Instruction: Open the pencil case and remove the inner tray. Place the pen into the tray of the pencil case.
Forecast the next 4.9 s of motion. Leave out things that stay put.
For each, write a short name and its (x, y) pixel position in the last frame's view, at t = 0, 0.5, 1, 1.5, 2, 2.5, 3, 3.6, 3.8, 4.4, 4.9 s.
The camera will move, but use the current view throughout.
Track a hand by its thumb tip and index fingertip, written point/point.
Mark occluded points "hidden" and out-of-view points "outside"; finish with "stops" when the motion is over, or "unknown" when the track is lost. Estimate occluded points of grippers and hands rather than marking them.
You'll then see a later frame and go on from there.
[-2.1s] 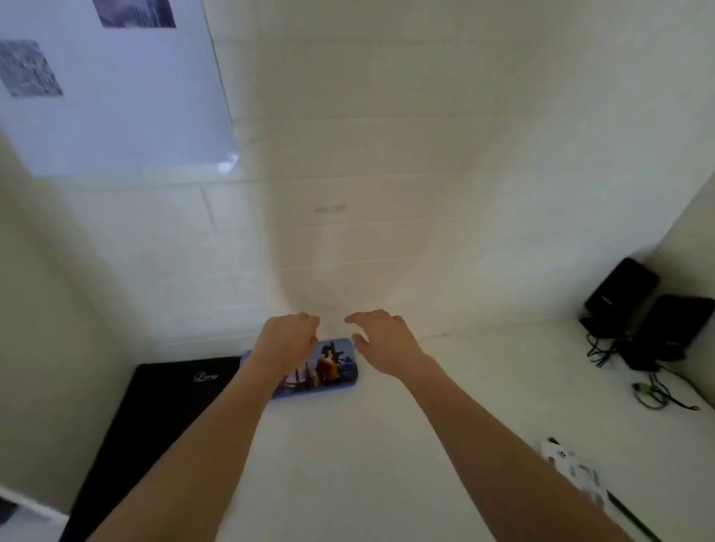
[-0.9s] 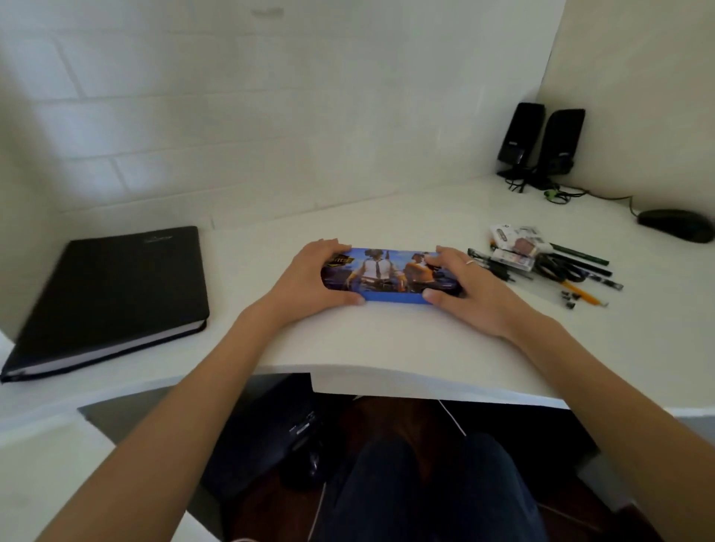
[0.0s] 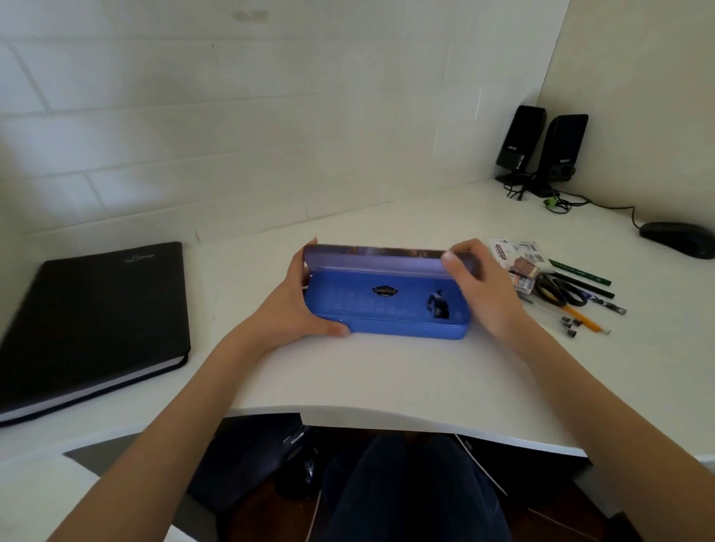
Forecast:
blue hinged pencil case: (388, 293) (390, 284) (366, 267) (365, 266) (345, 245) stops
blue inner tray: (385, 301) (385, 301) (372, 289) (371, 285) (430, 325) (437, 321) (467, 317) (461, 305) (466, 307) (467, 318) (468, 321)
black-handled scissors: (554, 288) (554, 288) (554, 288) (554, 288) (554, 288) (554, 288) (541, 283) (502, 267) (501, 265) (494, 266) (550, 235)
white 2B eraser in printed sleeve: (521, 283) (521, 283) (521, 283) (521, 283) (521, 283) (521, 283) (509, 279) (482, 279) (484, 279) (474, 273) (543, 242)
orange pencil: (580, 317) (580, 317) (580, 317) (580, 317) (580, 317) (580, 317) (529, 287) (480, 258) (516, 285) stops
white correction tape pack: (516, 254) (516, 254) (516, 254) (516, 254) (516, 254) (516, 254) (516, 254) (494, 237) (486, 235) stops
left hand: (347, 328)/(319, 240) (359, 328)/(334, 251) (356, 323)/(327, 255) (351, 315)/(315, 247) (345, 283)/(313, 250) (382, 305)/(396, 281) (396, 278)/(421, 277) (384, 282)/(422, 276) (389, 286)/(431, 284) (389, 286)/(429, 294) (392, 286)/(430, 295)
right hand: (441, 255)/(442, 257) (441, 247)/(447, 240) (399, 304)/(390, 302) (395, 295)/(395, 291) (460, 349)/(455, 344) (595, 260)/(584, 243) (538, 268)/(543, 276) (515, 255)/(521, 258) (519, 233)/(513, 244) (468, 280)/(482, 266) (528, 246)/(538, 233)

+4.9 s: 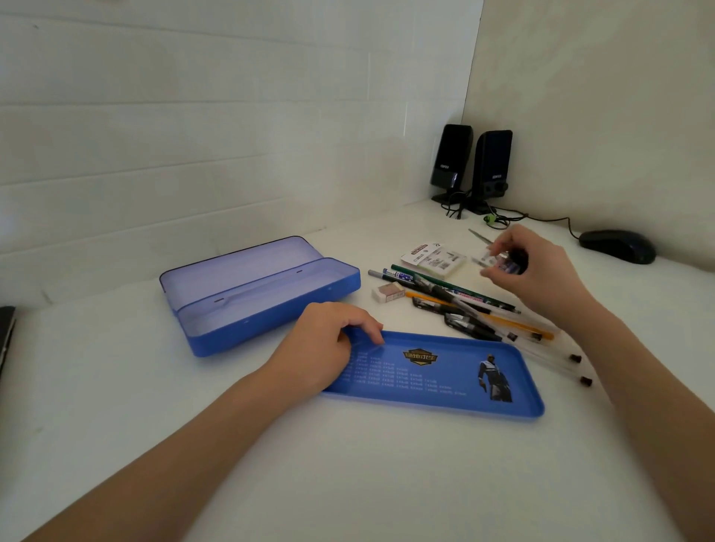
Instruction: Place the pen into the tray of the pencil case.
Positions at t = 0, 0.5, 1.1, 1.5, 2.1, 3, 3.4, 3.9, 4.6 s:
blue inner tray: (429, 373) (429, 373) (419, 361) (420, 363) (414, 366) stops
black-handled scissors: (505, 254) (509, 263) (514, 276) (519, 286) stops
green pencil: (452, 288) (452, 288) (402, 286) (389, 346) (412, 339) (400, 339) stops
blue patterned pencil: (430, 286) (430, 286) (430, 286) (430, 286) (428, 285) (403, 342) (400, 345) (405, 343) (406, 345)
left hand: (328, 336)/(378, 342) (327, 334)/(377, 343) (307, 315)/(347, 305) (339, 301)/(351, 295) (375, 339)/(371, 329) (311, 341)/(353, 305) (362, 350)/(379, 324) (349, 347)/(373, 324) (349, 349)/(376, 326)
right hand: (482, 268)/(491, 252) (477, 270)/(471, 272) (439, 290)/(437, 288) (430, 348)/(450, 342) (470, 293)/(470, 293) (432, 353)/(439, 347) (420, 341)/(438, 332) (470, 299)/(473, 289) (479, 286)/(478, 287)

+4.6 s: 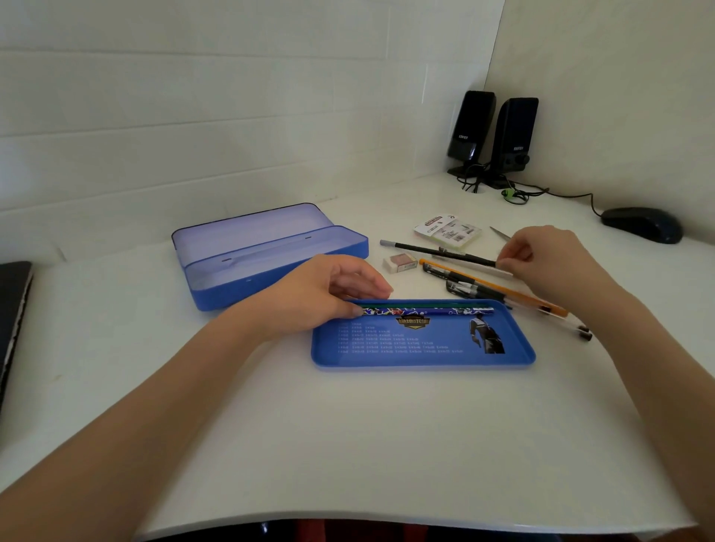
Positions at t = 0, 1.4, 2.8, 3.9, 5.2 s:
blue inner tray: (421, 334) (409, 321) stops
black pencil: (447, 255) (410, 306) (410, 304) hidden (408, 307)
orange pencil: (492, 287) (492, 287) (483, 268) (373, 311) (416, 314)
thin white pencil: hidden hidden hidden (537, 279) (455, 258)
left hand: (360, 316)/(387, 293) (362, 309)/(378, 290) (350, 307)/(372, 290) (370, 297)/(378, 286) (365, 311)/(375, 289)
right hand: (495, 258)/(494, 259) (468, 278)/(475, 274) (483, 266)/(481, 267) (402, 312)/(393, 308) (468, 257)/(471, 258)

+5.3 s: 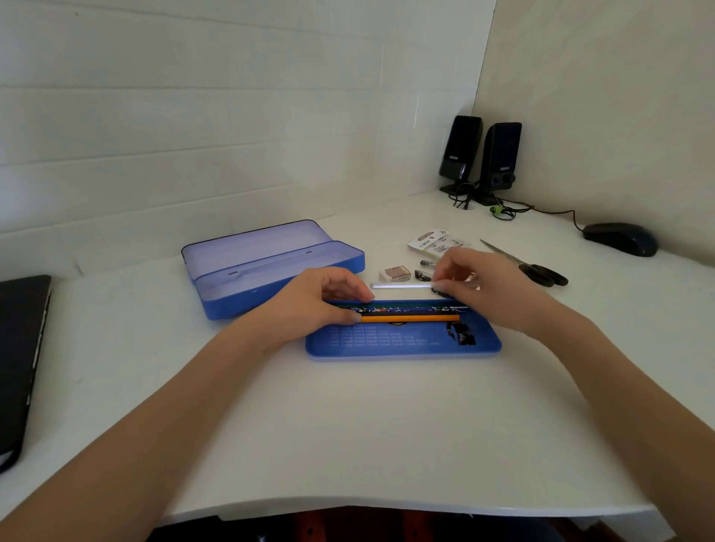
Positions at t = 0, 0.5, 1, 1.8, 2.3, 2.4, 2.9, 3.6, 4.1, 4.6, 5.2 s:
thin white pencil: (416, 286) (399, 322) (377, 325) (407, 323) (395, 323) (394, 323) (408, 323) stops
clear gel pen with black cap: (469, 273) (469, 273) (469, 273) (460, 272) (404, 337) (398, 334) (387, 329) stops
clear gel pen with black cap: hidden hidden (468, 291) (468, 291) (468, 291) (468, 291) (468, 291) (450, 274) (388, 337) stops
left hand: (361, 321)/(370, 300) (353, 318)/(351, 309) (369, 322)/(374, 304) (364, 325)/(377, 305) (360, 323)/(373, 304) (361, 323)/(376, 305) (367, 326)/(382, 305) (366, 326)/(385, 306) (368, 311)/(383, 306) (370, 335)/(392, 307) (369, 336)/(391, 308)
right hand: (433, 283)/(434, 283) (422, 318)/(428, 318) (375, 325)/(383, 327) (474, 269)/(469, 268) (423, 335)/(412, 333) (415, 337)/(414, 334) (453, 259)/(453, 262) (451, 274)/(452, 272) (400, 338)/(403, 333) (462, 278)/(460, 279) (443, 288)/(448, 290)

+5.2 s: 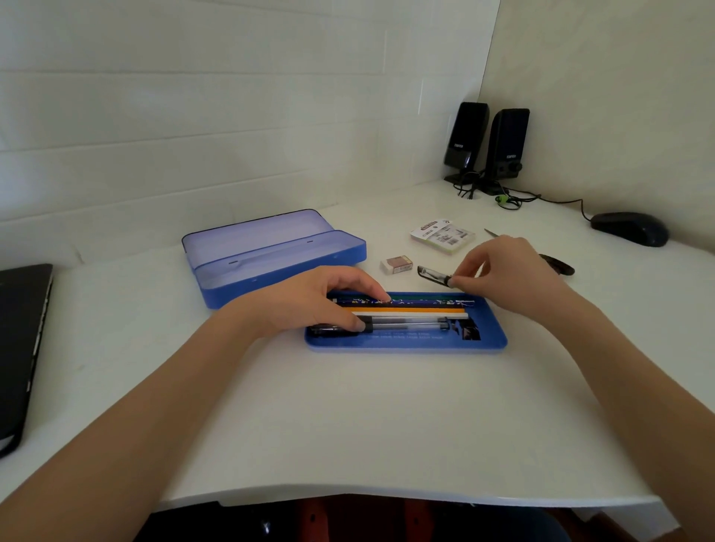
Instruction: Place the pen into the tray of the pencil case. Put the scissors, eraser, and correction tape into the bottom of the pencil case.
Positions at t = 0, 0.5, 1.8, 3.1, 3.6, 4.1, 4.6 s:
blue hinged pencil case: (273, 256) (273, 256) (273, 256) (273, 251) (324, 237) (376, 265) (384, 299)
blue inner tray: (404, 322) (400, 321) (402, 323) (382, 287) (402, 272) hidden hidden
clear gel pen with black cap: (385, 327) (361, 324) (386, 328) (386, 328) hidden hidden hidden
clear gel pen with black cap: (458, 283) (377, 336) (385, 336) (370, 307) hidden hidden hidden
uncapped clear pen with black grip: (505, 291) (505, 291) (446, 268) hidden hidden hidden hidden
left hand: (369, 325)/(392, 297) (362, 323)/(385, 295) (370, 333)/(395, 299) (325, 266)/(307, 267) (369, 272)/(356, 270) (394, 275)/(383, 296) (317, 255)/(297, 227)
right hand: (445, 278)/(450, 280) (378, 339)/(385, 337) (436, 268)/(431, 264) (396, 299)/(381, 273) (430, 236)/(415, 217) (446, 258)/(445, 214) (451, 274)/(435, 241)

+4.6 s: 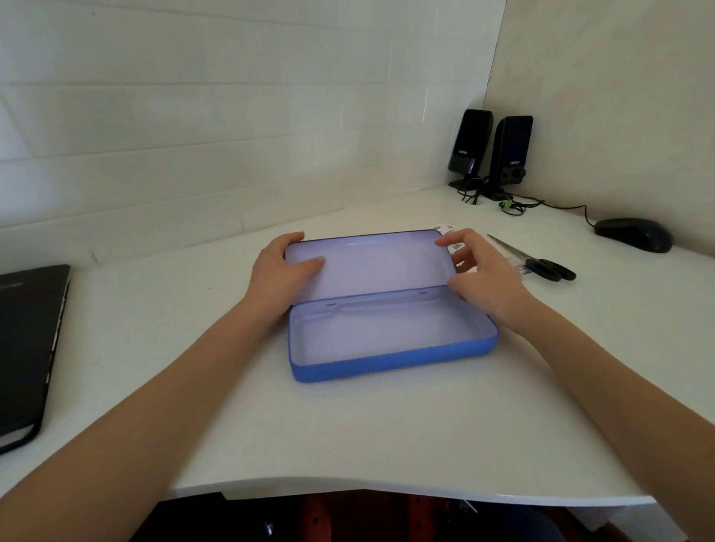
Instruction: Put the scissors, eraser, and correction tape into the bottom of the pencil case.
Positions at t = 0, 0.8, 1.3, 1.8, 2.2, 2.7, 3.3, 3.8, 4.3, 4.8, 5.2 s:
blue hinged pencil case: (385, 302) (403, 311) (404, 310) (399, 310) (397, 310) (404, 309) (405, 308) (400, 307) (385, 304) (333, 313) (338, 319)
black-handled scissors: (536, 263) (517, 258) (491, 240) (409, 337) (410, 349) (413, 344) (413, 344) (421, 337) (351, 345) stops
white 2B eraser in printed sleeve: (521, 269) (521, 269) (521, 269) (521, 269) (521, 269) (521, 269) (466, 280) (472, 329) stops
left hand: (321, 259)/(302, 231) (327, 262)/(315, 233) (328, 263)/(316, 235) (327, 262)/(316, 235) (327, 262)/(315, 236) (322, 260)/(318, 237) (321, 261)/(319, 240) (307, 258)/(318, 239) (289, 256)/(306, 241) (254, 264)/(273, 258) (258, 256)/(259, 270)
right hand: (452, 278)/(436, 246) (506, 260)/(521, 246) (491, 238)/(486, 220) (401, 332)/(396, 331) (397, 347)/(381, 347) (496, 254)/(490, 238) (450, 254)/(443, 251) (455, 319)/(440, 318) (475, 265)/(466, 264) (443, 247)/(425, 233) (382, 247)/(379, 245)

